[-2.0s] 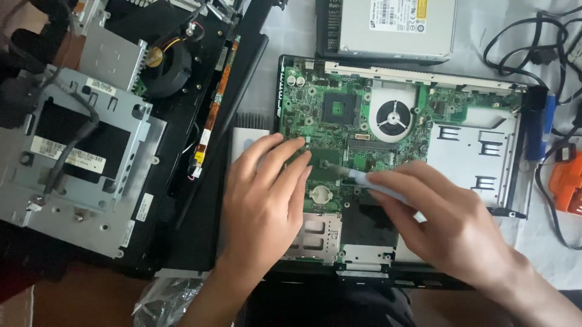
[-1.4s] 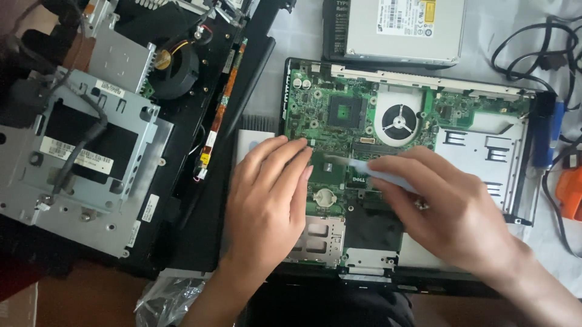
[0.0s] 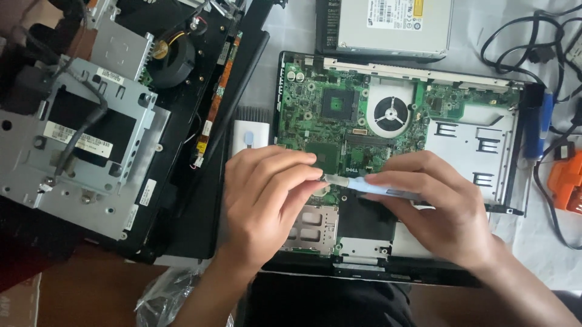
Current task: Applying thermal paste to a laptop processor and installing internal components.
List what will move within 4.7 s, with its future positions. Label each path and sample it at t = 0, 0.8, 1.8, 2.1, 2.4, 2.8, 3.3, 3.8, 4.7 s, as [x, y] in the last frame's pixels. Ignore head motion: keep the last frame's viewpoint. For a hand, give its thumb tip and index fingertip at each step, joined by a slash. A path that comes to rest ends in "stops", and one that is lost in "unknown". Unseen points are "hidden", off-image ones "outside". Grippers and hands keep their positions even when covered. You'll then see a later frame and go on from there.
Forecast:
light blue pen-shaped cleaning brush: [373, 187] [373, 192] [328, 162] [291, 163] [300, 184] [345, 180] [344, 188] [340, 185] [348, 166]
left hand: [327, 178]/[318, 171] [330, 196]/[318, 193] [320, 166]/[324, 144] [291, 164]/[298, 139] [296, 174]/[303, 155] [324, 184]/[319, 155] [276, 168]/[271, 152] [279, 166]/[276, 154] [279, 167]/[279, 151]
right hand: [374, 199]/[372, 178] [375, 193]/[377, 184] [343, 208]/[331, 152] [396, 171]/[386, 139] [393, 182]/[376, 158] [349, 209]/[348, 176] [353, 201]/[337, 175] [349, 199]/[335, 173] [366, 187]/[350, 158]

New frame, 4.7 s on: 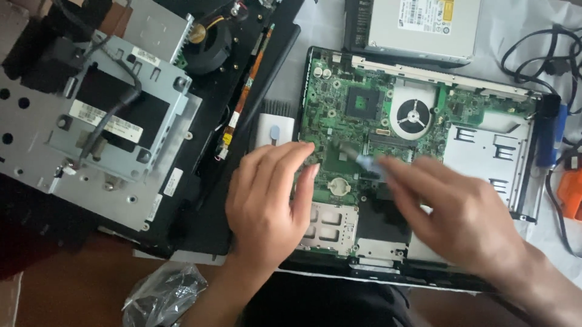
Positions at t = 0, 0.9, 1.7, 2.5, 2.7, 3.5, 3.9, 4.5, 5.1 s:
light blue pen-shaped cleaning brush: [375, 166] [371, 177] [378, 170] [439, 193] [443, 241] [411, 234] [409, 238] [433, 235] [389, 239]
right hand: [392, 188]/[378, 158] [374, 196]/[373, 179] [393, 190]/[383, 168] [453, 210]/[441, 186] [458, 258]/[439, 229] [418, 257]/[405, 223] [412, 260]/[400, 229] [445, 250]/[427, 230] [389, 255]/[388, 232]

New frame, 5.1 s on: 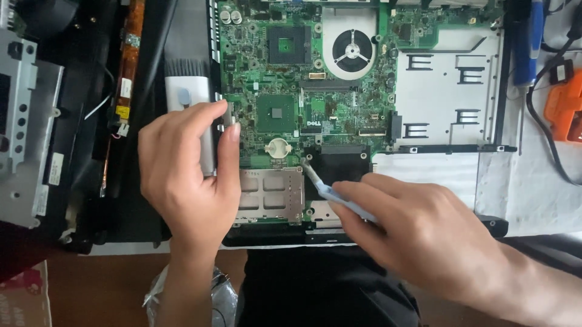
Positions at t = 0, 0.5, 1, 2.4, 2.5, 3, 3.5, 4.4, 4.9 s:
light blue pen-shaped cleaning brush: [338, 197] [356, 188] [389, 169] [246, 174] [201, 186] [228, 217] [245, 208] [219, 197] [293, 170]
left hand: [232, 122]/[223, 108] [266, 179]/[263, 164] [198, 186]/[206, 174] [248, 196]/[247, 164] [208, 200]/[220, 176] [206, 220]/[255, 211] [241, 223]/[262, 212] [233, 203]/[257, 193] [245, 176]/[227, 137]
right hand: [339, 215]/[337, 190] [354, 199]/[348, 189] [388, 181]/[381, 162] [287, 202]/[264, 175] [282, 222]/[261, 177] [346, 86]/[340, 85] [349, 89]/[344, 87] [346, 92]/[338, 90] [311, 195]/[300, 140]

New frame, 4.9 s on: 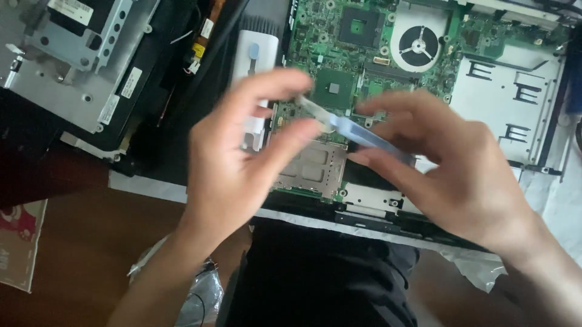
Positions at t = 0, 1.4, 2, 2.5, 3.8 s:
light blue pen-shaped cleaning brush: [355, 132] [365, 150] [343, 183] [356, 175] [410, 135]
left hand: [311, 124]/[303, 83] [275, 121]/[271, 91] [275, 122]/[268, 92] [276, 120]/[271, 89] [309, 64]/[305, 63]
right hand: [361, 165]/[362, 109] [402, 154]/[362, 148] [354, 205]/[343, 181] [383, 184]/[350, 172] [413, 154]/[411, 129]

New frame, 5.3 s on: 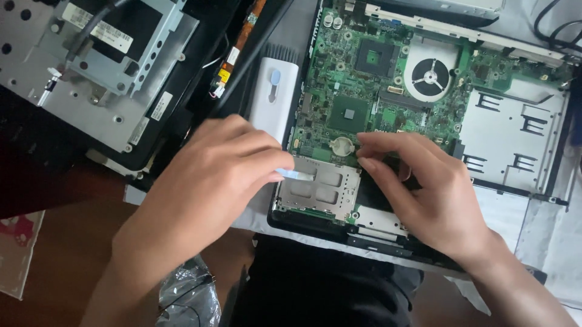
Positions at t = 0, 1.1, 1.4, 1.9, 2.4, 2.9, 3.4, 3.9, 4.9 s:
light blue pen-shaped cleaning brush: [280, 172] [268, 172] [273, 170] [264, 168] [256, 168] [273, 191] [358, 134] [375, 179] [361, 175]
left hand: [280, 181]/[289, 173] [259, 174]/[279, 170] [273, 179]/[284, 167] [267, 169]/[274, 165] [257, 170]/[266, 168] [266, 190]/[277, 192] [337, 160]/[333, 60] [272, 133]/[279, 104] [283, 140]/[289, 121]
right hand: [367, 165]/[362, 140] [369, 169]/[364, 143] [355, 177]/[350, 160] [306, 176]/[309, 173] [302, 185]/[304, 169] [298, 194]/[291, 180] [334, 176]/[327, 154] [334, 195]/[336, 182] [329, 191]/[325, 185]

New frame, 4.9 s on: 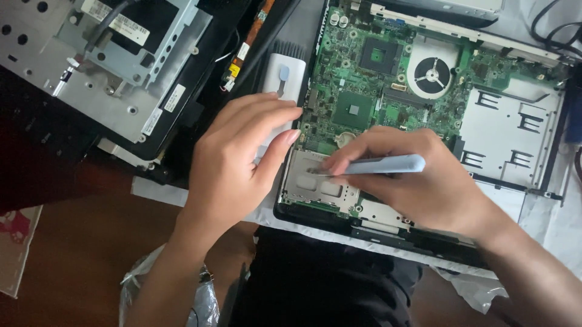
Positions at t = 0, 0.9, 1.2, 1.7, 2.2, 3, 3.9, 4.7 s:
light blue pen-shaped cleaning brush: [368, 166] [333, 226] [336, 230] [365, 226] [393, 219] [393, 226] [364, 211] [376, 236]
left hand: [293, 131]/[299, 113] [292, 135]/[299, 117] [291, 134]/[299, 119] [293, 136]/[300, 119] [310, 164]/[314, 140] [349, 210]/[356, 193] [297, 159]/[316, 142] [292, 158]/[312, 142]
right hand: [337, 182]/[333, 176] [308, 210]/[320, 209] [315, 210]/[325, 212] [339, 220]/[348, 213] [361, 217]/[378, 212] [356, 235]/[371, 211] [341, 209]/[350, 187] [359, 227]/[365, 224]

